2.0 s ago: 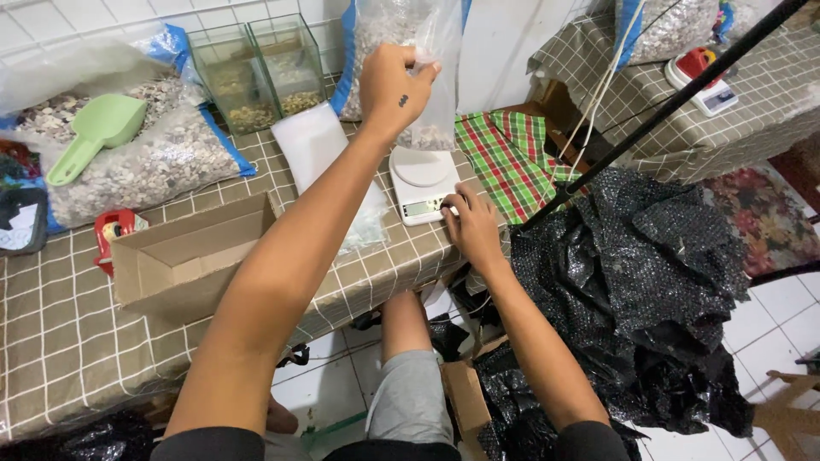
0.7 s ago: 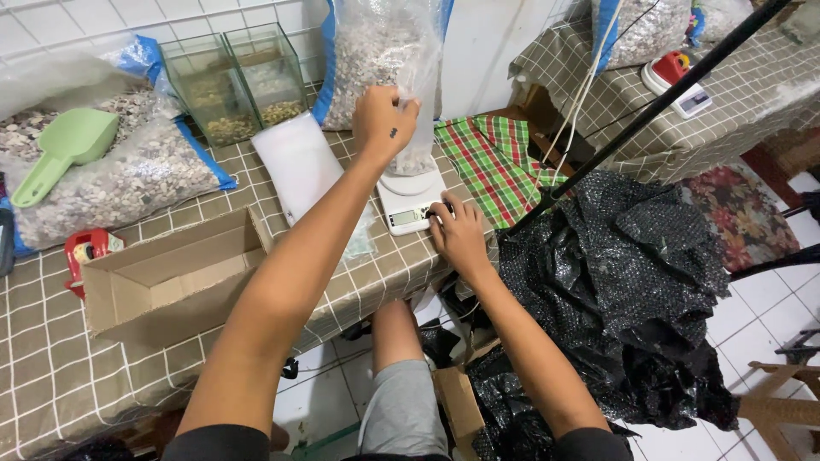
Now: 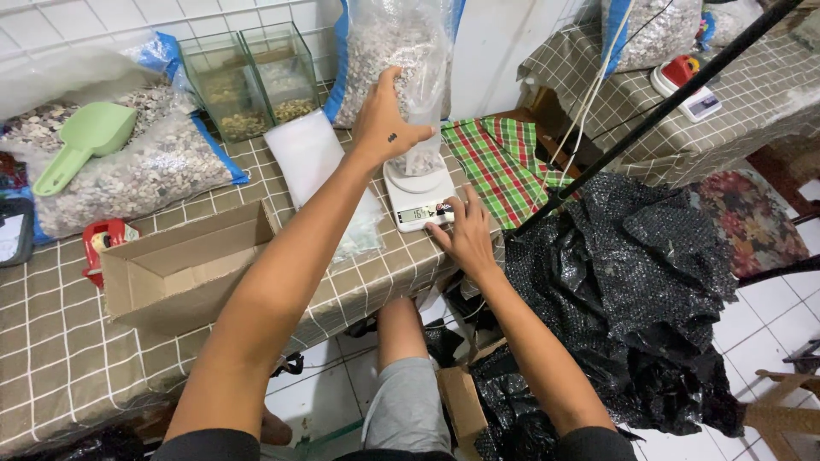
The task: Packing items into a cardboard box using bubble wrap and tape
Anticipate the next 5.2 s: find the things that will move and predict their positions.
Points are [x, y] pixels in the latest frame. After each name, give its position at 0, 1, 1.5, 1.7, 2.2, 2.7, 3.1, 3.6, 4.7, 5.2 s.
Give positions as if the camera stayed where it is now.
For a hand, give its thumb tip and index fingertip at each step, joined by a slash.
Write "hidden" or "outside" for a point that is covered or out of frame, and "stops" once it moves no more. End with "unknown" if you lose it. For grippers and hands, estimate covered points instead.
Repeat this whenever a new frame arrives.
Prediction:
small clear plastic bag of gravel: [418, 138] [389, 113] [136, 152] [102, 156] [74, 132] [47, 132] [1, 124] [95, 238] outside outside
left hand: [434, 129]/[398, 70] [385, 35]/[345, 58] [125, 153]/[153, 164] [67, 146]/[94, 165] [11, 109]/[38, 129] [26, 130]/[35, 157] outside/[25, 153] [49, 189]/[30, 226] [326, 439]/[320, 432] [327, 455]/[328, 427]
right hand: [428, 223]/[448, 202] [366, 154]/[375, 142] [131, 154]/[154, 161] [99, 140]/[130, 149] [74, 105]/[96, 114] [42, 88]/[88, 103] outside/[1, 93] [86, 109]/[98, 82] outside outside

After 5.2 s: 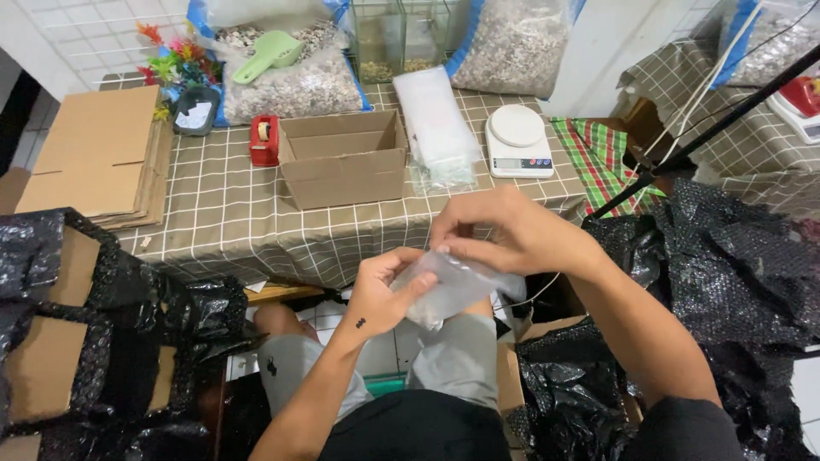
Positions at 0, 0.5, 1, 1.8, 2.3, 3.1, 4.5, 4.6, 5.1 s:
small clear plastic bag of gravel: [451, 289] [451, 280] [410, 262] [400, 249] [426, 236] [386, 208] [365, 240] [362, 246] [362, 263]
left hand: [436, 273]/[436, 262] [439, 258]/[442, 269] [377, 243]/[389, 247] [364, 252]/[351, 215] [442, 297]/[447, 265] [403, 262]/[415, 263] [376, 242]/[345, 221] [364, 253]/[337, 224] [348, 262]/[331, 229]
right hand: [436, 247]/[432, 248] [446, 246]/[436, 242] [446, 284]/[441, 231] [451, 199]/[433, 214] [461, 131]/[438, 145] [427, 237]/[417, 236] [388, 199]/[392, 198] [385, 215]/[384, 213] [364, 261]/[364, 249]

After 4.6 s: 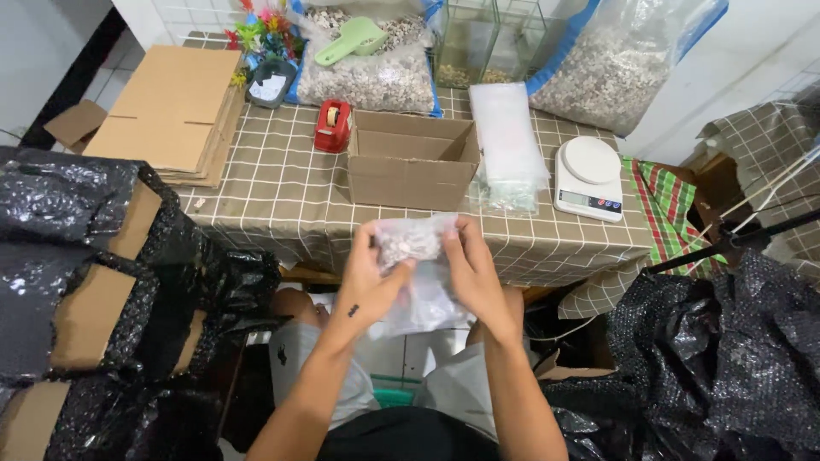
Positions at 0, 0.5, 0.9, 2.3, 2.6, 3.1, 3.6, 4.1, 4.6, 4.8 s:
small clear plastic bag of gravel: [415, 259] [411, 275] [405, 288] [587, 359] [563, 366] [560, 368] [573, 380] [558, 381] [561, 366] [580, 366]
left hand: [416, 266]/[393, 230] [397, 272]/[386, 234] [362, 256]/[371, 247] [586, 370]/[581, 372] [567, 368]/[557, 368] [565, 373]/[560, 369] [579, 385]/[575, 383] [565, 387]/[562, 383] [571, 371]/[565, 365] [586, 373]/[579, 367]
right hand: [447, 233]/[444, 230] [414, 274]/[414, 261] [426, 292]/[429, 286] [644, 376]/[634, 364] [567, 425]/[567, 411] [529, 398]/[540, 377] [554, 457]/[559, 449] outside outside outside

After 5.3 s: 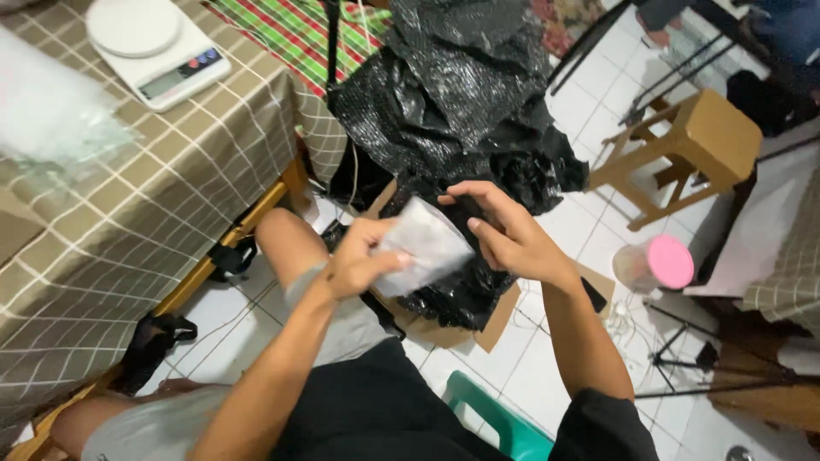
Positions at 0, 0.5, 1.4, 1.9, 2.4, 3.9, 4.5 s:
black plastic bag: [469, 250] [380, 213] [213, 266] [278, 233] [302, 248] [375, 229] [377, 219]
left hand: [412, 257]/[410, 254] [373, 252]/[370, 246] [153, 318]/[76, 306] [194, 259]/[172, 230] [194, 214]/[192, 180] [397, 267]/[389, 248] [355, 215]/[349, 171]
right hand: [477, 221]/[451, 190] [356, 279]/[295, 265] [138, 237]/[71, 224] [276, 206]/[240, 190] [376, 205]/[370, 202] [295, 156]/[271, 159] [409, 229]/[424, 224]

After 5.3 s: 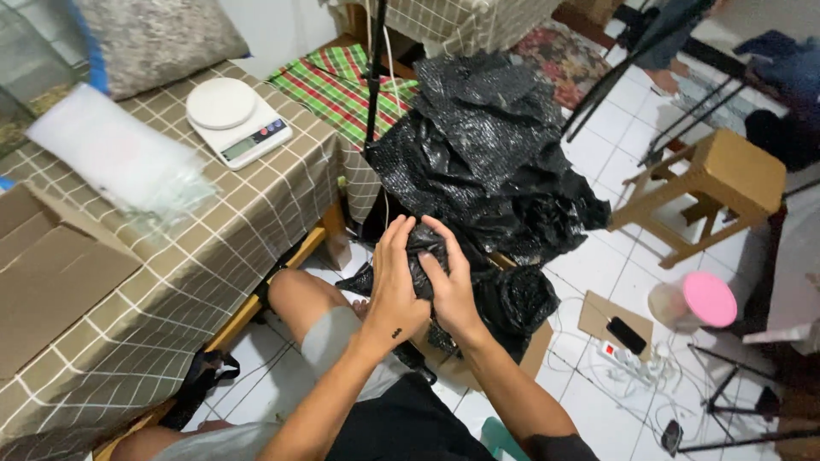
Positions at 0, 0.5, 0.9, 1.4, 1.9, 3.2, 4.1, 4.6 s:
black plastic bag: [424, 256] [397, 255] [286, 270] [75, 329] outside outside stops
small cardboard box: [54, 275] [54, 275] [54, 275] [54, 275] [54, 275] [13, 292] [21, 280] [16, 282]
left hand: [417, 287]/[411, 218] [405, 255]/[398, 233] [246, 256]/[263, 263] [50, 343]/[63, 308] outside outside outside outside
right hand: [425, 254]/[429, 215] [387, 281]/[411, 228] [291, 289]/[292, 250] [149, 278]/[121, 272] outside/[15, 236] [115, 293]/[87, 284] [98, 300]/[50, 299] [98, 298]/[43, 299]

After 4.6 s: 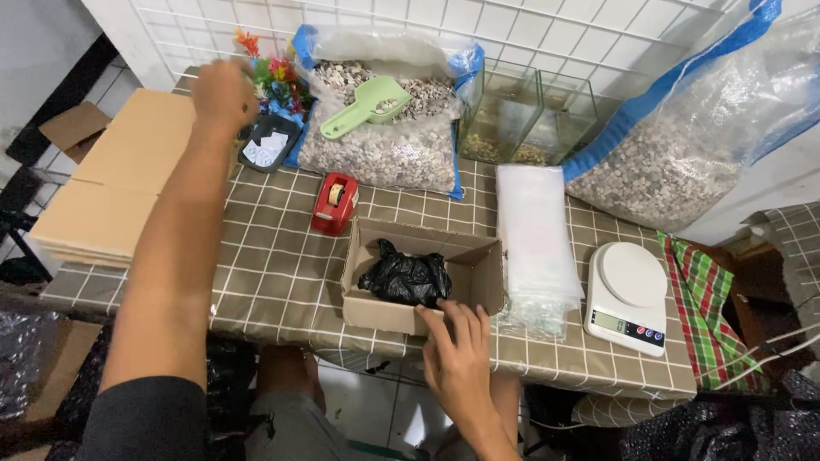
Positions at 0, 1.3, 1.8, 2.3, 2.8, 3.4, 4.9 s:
small cardboard box: [422, 279] [432, 311] [425, 298] [423, 288] [420, 286] [423, 283] [431, 277]
left hand: [241, 90]/[252, 76] [389, 313]/[376, 254] [398, 290]/[380, 250] [386, 249]/[368, 216] [365, 240]/[362, 225] [360, 246]/[371, 218] [336, 215]/[337, 214]
right hand: [437, 336]/[421, 310] [443, 333]/[466, 290] [438, 294]/[443, 288] [470, 250]/[498, 241] [475, 285]/[467, 262] [484, 274]/[484, 253] [487, 264]/[503, 242]

